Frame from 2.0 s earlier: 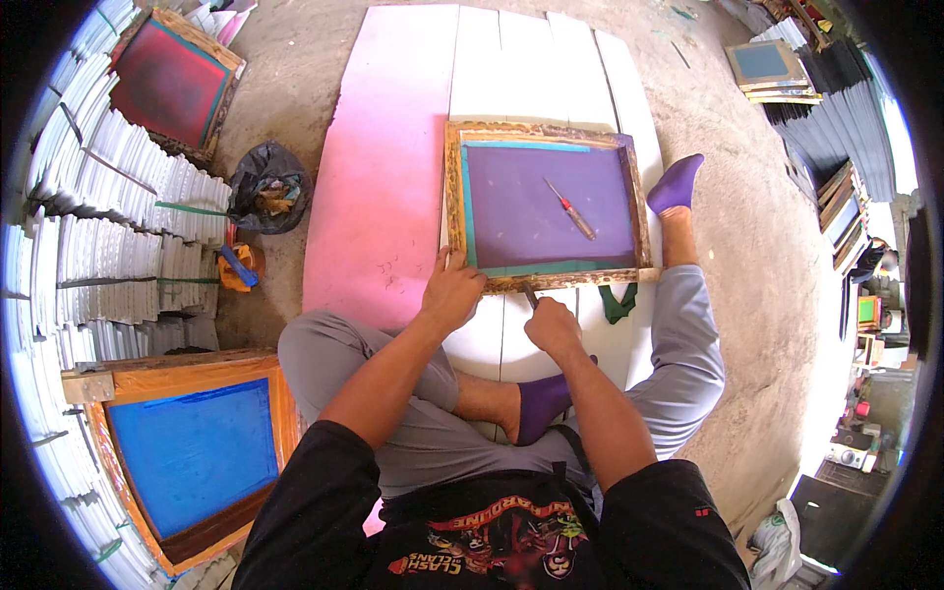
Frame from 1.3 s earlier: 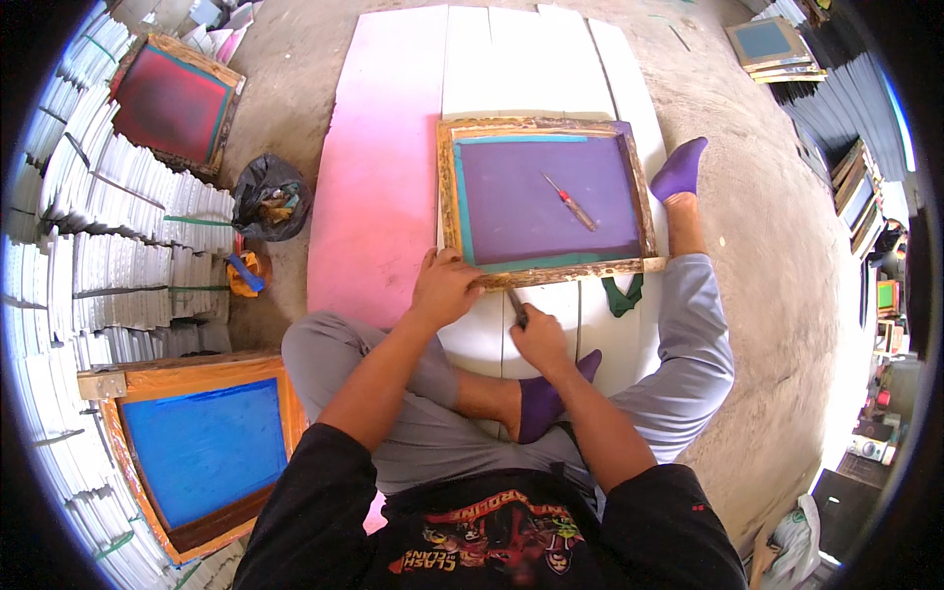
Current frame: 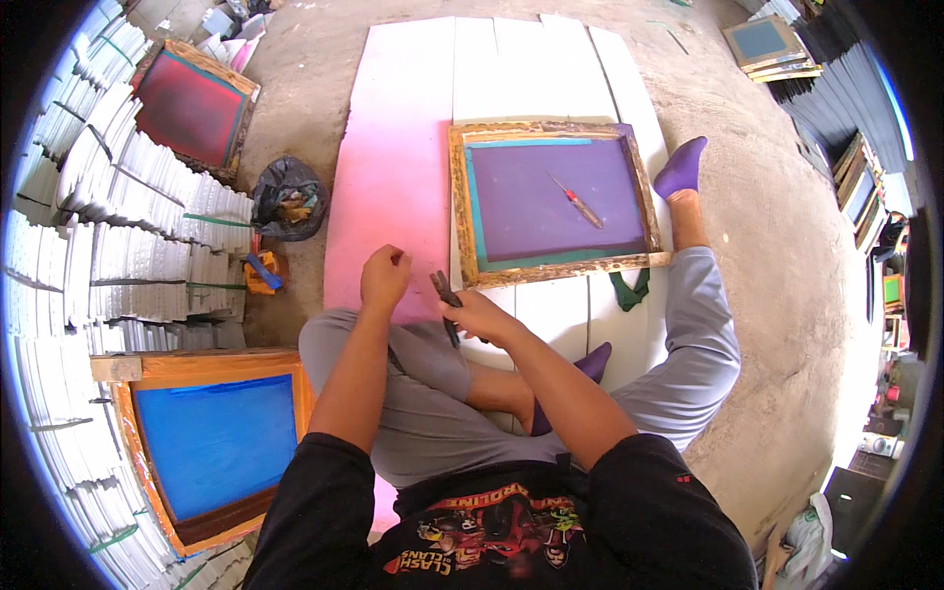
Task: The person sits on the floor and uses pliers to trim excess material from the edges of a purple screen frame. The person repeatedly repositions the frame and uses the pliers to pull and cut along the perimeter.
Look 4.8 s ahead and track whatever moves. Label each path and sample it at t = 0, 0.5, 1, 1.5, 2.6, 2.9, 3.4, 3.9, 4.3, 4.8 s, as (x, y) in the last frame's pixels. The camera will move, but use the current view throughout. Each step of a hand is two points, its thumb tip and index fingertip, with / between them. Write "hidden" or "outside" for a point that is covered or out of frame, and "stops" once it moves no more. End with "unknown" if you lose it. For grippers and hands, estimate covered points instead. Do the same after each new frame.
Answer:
dark metal pliers: (448, 301) (550, 304) (556, 302) (549, 296) (458, 300) (429, 299) (437, 301) (529, 307) (552, 309) (544, 302)
left hand: (409, 254)/(403, 256) (490, 290)/(497, 266) (490, 286)/(498, 271) (488, 286)/(500, 271) (447, 265)/(443, 268) (414, 260)/(411, 274) (412, 259)/(403, 266) (490, 311)/(504, 274) (521, 315)/(531, 271) (512, 310)/(524, 272)
right hand: (438, 307)/(450, 317) (542, 306)/(554, 319) (556, 309)/(560, 313) (554, 317)/(558, 311) (457, 320)/(461, 319) (419, 306)/(436, 318) (426, 311)/(441, 319) (518, 310)/(522, 321) (542, 312)/(548, 324) (534, 302)/(538, 316)

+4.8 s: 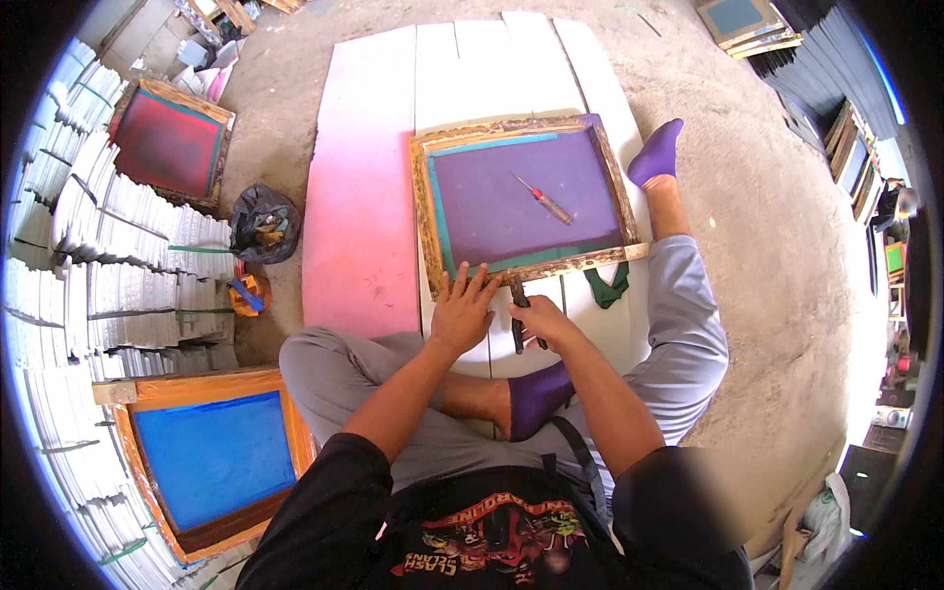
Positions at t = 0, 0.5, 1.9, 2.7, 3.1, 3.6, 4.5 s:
dark metal pliers: (521, 305) (541, 299) (520, 296) (520, 300) (455, 314) (427, 320) (527, 303)
left hand: (489, 316)/(498, 276) (497, 310)/(496, 275) (494, 306)/(496, 275) (494, 299)/(494, 275) (440, 283)/(436, 295) (410, 287)/(406, 303) (473, 296)/(472, 269)
right hand: (510, 306)/(517, 319) (535, 303)/(549, 307) (514, 311)/(523, 313) (512, 317)/(524, 310) (452, 329)/(463, 328) (415, 329)/(431, 338) (516, 302)/(524, 312)

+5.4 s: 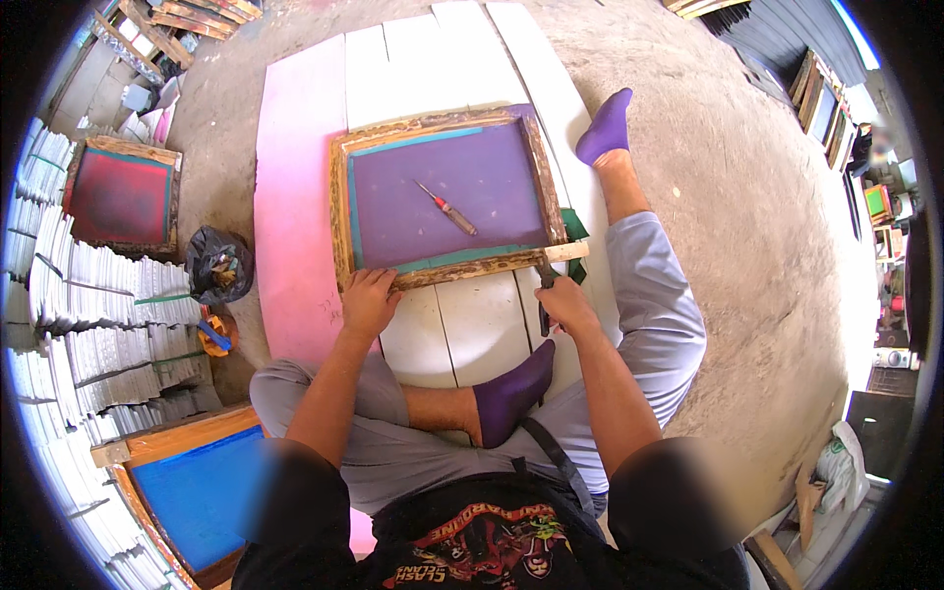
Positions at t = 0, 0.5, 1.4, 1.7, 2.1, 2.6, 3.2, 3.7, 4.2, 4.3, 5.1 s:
dark metal pliers: (547, 280) (556, 286) (546, 280) (542, 279) (466, 311) (375, 328) (436, 318) (546, 287) (544, 275) stops
left hand: (397, 294)/(393, 270) (402, 294)/(396, 271) (400, 295)/(396, 274) (400, 291)/(396, 269) (423, 291)/(420, 282) (347, 292)/(356, 298) (337, 298)/(328, 285) (439, 304)/(435, 269) stops
right hand: (541, 291)/(550, 303) (552, 286)/(559, 294) (542, 293)/(547, 289) (537, 293)/(544, 286) (467, 324)/(470, 318) (363, 337)/(375, 344) (425, 326)/(434, 329) (548, 295)/(554, 304) (545, 292)/(548, 292) (546, 290)/(550, 291) (557, 290)/(555, 282)

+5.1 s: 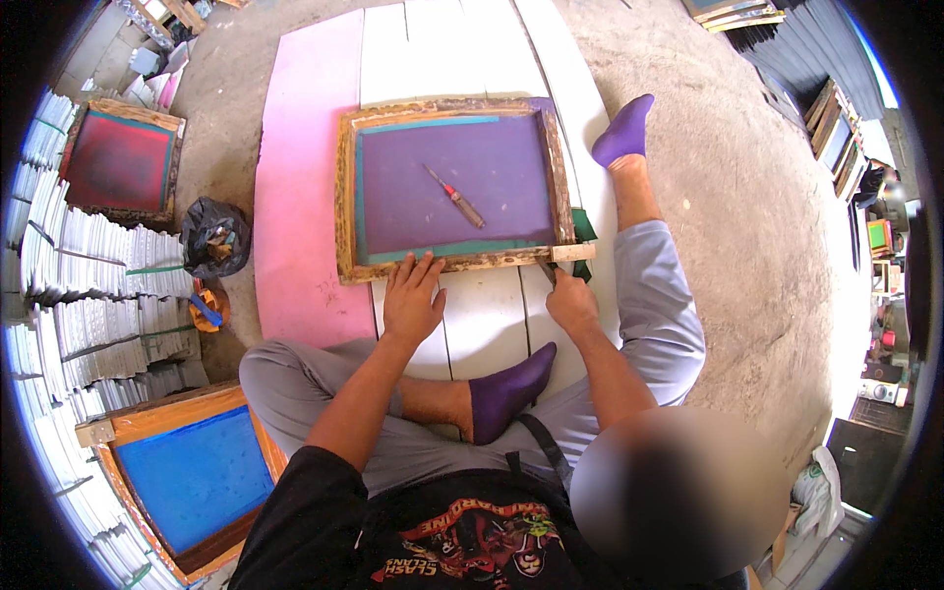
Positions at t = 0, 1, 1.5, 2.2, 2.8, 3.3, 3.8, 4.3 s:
dark metal pliers: (552, 276) (490, 306) (469, 314) (541, 283) (549, 270) (560, 280) (553, 272) (551, 277)
left hand: (441, 291)/(440, 261) (466, 283)/(465, 283) (407, 276)/(412, 282) (446, 280)/(437, 264) (465, 290)/(460, 264) stops
right hand: (560, 290)/(558, 281) (487, 324)/(491, 319) (460, 323)/(471, 328) (538, 294)/(548, 290) (556, 283)/(557, 281) (560, 274)/(565, 281) (562, 290)/(563, 281) (547, 294)/(553, 286)

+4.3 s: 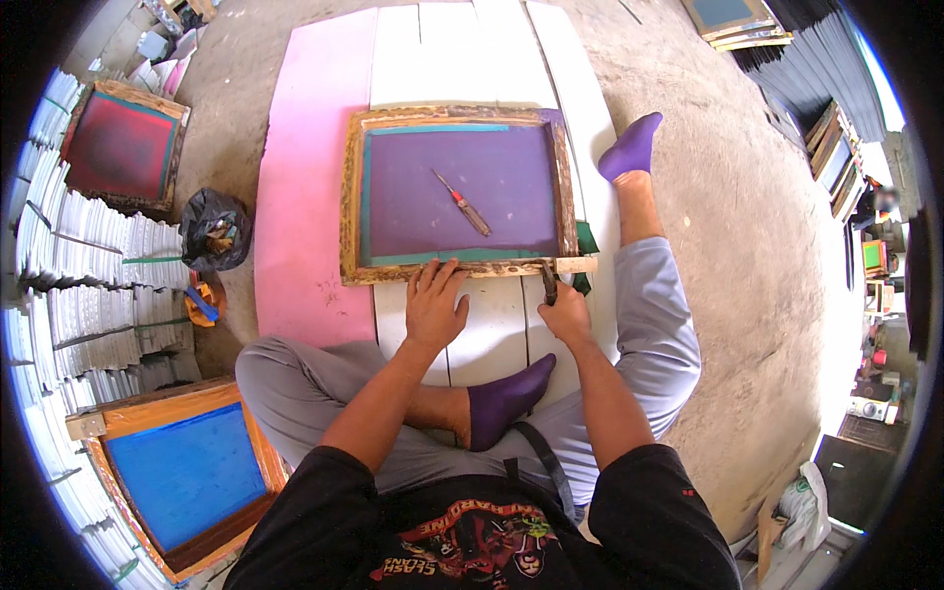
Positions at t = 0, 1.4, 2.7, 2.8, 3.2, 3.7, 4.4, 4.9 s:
dark metal pliers: (550, 288) (368, 315) (578, 252) (580, 254) (575, 255) (573, 261) (574, 261) (556, 288)
left hand: (463, 298)/(462, 273) (338, 288)/(335, 290) (535, 273)/(535, 261) (533, 273)/(534, 263) (523, 266)/(525, 260) (524, 273)/(524, 268) (445, 287)/(440, 285) (306, 282)/(302, 273)
right hand: (546, 304)/(552, 296) (361, 328)/(374, 332) (568, 255)/(584, 252) (569, 255)/(583, 253) (565, 258)/(579, 259) (563, 266)/(579, 262) (563, 266)/(576, 265) (551, 293)/(561, 290)

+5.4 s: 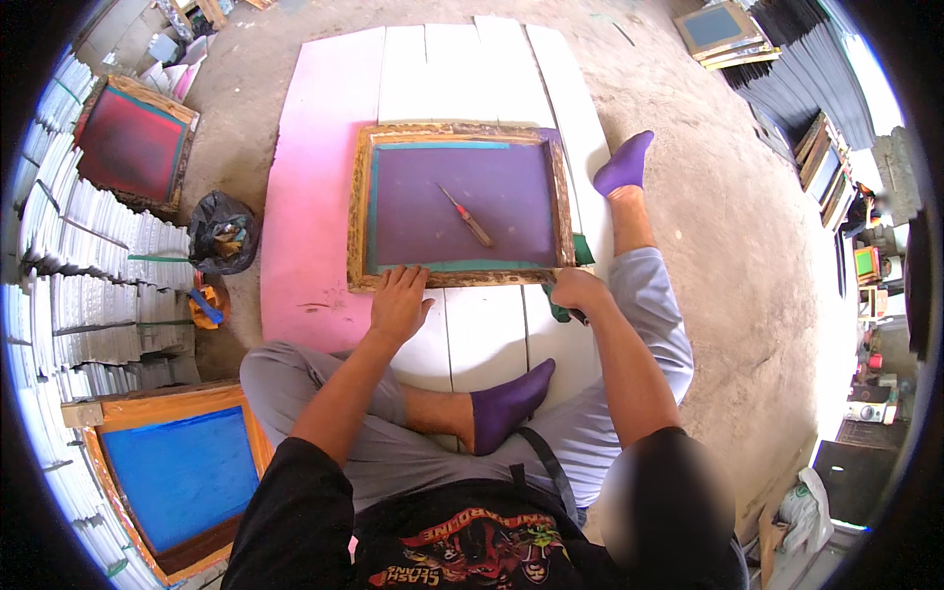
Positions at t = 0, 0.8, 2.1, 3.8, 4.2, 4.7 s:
dark metal pliers: (565, 299) (546, 297) (544, 293) (394, 319) (560, 301) (577, 299)
left hand: (427, 300)/(423, 271) (426, 298)/(424, 274) (479, 291)/(478, 268) (326, 284)/(319, 281) (465, 297)/(463, 266) (497, 288)/(497, 267)
right hand: (563, 298)/(565, 299) (547, 314)/(554, 307) (543, 311)/(548, 305) (386, 332)/(402, 334) (555, 309)/(574, 314) (568, 297)/(586, 300)

